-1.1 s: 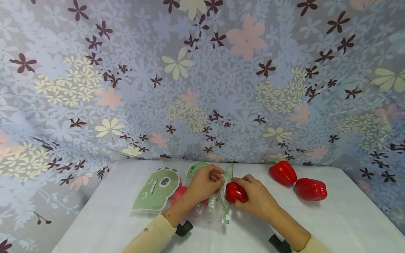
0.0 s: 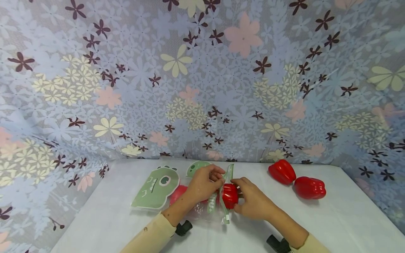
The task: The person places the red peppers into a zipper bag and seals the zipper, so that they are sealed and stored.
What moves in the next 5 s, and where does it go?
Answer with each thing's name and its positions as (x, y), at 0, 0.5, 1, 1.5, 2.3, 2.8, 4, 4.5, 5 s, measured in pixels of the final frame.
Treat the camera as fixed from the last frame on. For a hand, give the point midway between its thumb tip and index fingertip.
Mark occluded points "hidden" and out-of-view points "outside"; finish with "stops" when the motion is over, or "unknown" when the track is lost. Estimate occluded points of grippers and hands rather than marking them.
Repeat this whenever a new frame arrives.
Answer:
red bell pepper: (230, 195) (222, 193) (201, 195) (195, 192) stops
right hand: (237, 193) (229, 192) (224, 192) (223, 194) (240, 188) (261, 179) (303, 179) unknown

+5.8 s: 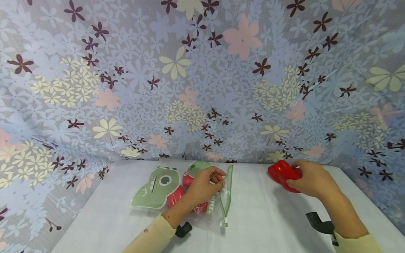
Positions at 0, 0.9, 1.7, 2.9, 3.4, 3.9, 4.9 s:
red bell pepper: (294, 180) (266, 179) (241, 183) (227, 190) (207, 200) (198, 203) (198, 203)
right hand: (295, 176) (268, 176) (244, 182) (234, 188) (229, 191) (228, 192) (254, 170)

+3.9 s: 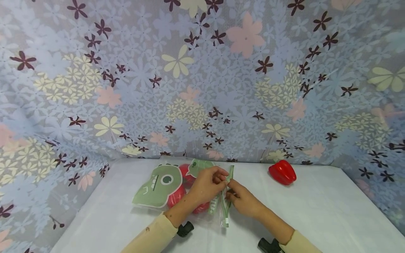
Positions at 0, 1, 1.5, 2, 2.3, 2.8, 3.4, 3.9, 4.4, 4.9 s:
red bell pepper: (282, 172) (282, 172) (279, 173) (281, 176) (282, 174) (280, 173) (272, 174) (262, 175) (247, 180) (235, 186)
right hand: (229, 189) (254, 168) (279, 167) (288, 172) (289, 173) (289, 173) (281, 172) (269, 173) (253, 179) (241, 185)

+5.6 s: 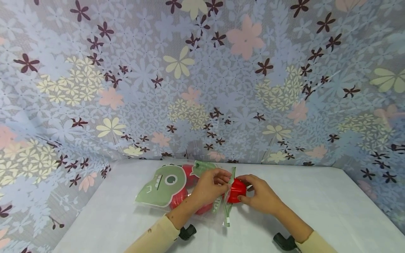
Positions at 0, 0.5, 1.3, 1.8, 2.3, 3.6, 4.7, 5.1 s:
red bell pepper: (235, 190) (228, 190) hidden hidden hidden hidden hidden (210, 180)
left hand: (236, 180) (236, 180) (236, 180) (235, 179) (236, 179) (235, 181) (236, 178) (248, 197)
right hand: (242, 187) (237, 187) (231, 187) (228, 187) (230, 188) (234, 220) (238, 213) (241, 211)

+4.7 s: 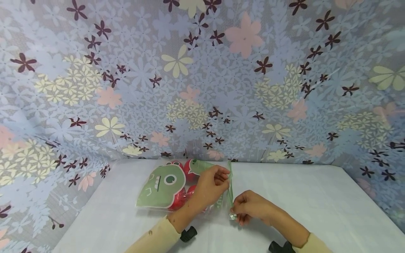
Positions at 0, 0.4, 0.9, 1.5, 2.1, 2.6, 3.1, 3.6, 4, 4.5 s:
red bell pepper: (190, 170) (190, 170) (190, 170) (190, 170) (191, 169) (192, 169) (192, 169) (197, 169) (201, 168) (205, 168)
red bell pepper: (197, 197) (197, 197) (197, 197) (197, 197) (201, 194) (200, 194) (202, 195) (206, 194) (210, 194) (212, 194)
red bell pepper: hidden (210, 179) (210, 179) (210, 179) (210, 177) (210, 177) (213, 176) (217, 177) (221, 177) (224, 178)
clear zipper bag with green dinosaur print: (187, 187) (187, 186) (188, 186) (188, 185) (189, 185) (189, 185) (191, 186) (196, 186) (200, 186) (202, 186)
left hand: (235, 177) (248, 196) (242, 216) (244, 217) (241, 212) (241, 214) (243, 216) (246, 219) (247, 221) (248, 224)
right hand: (238, 212) (240, 210) (238, 207) (237, 202) (240, 206) (242, 208) (243, 198) (243, 186) (246, 177) (249, 167)

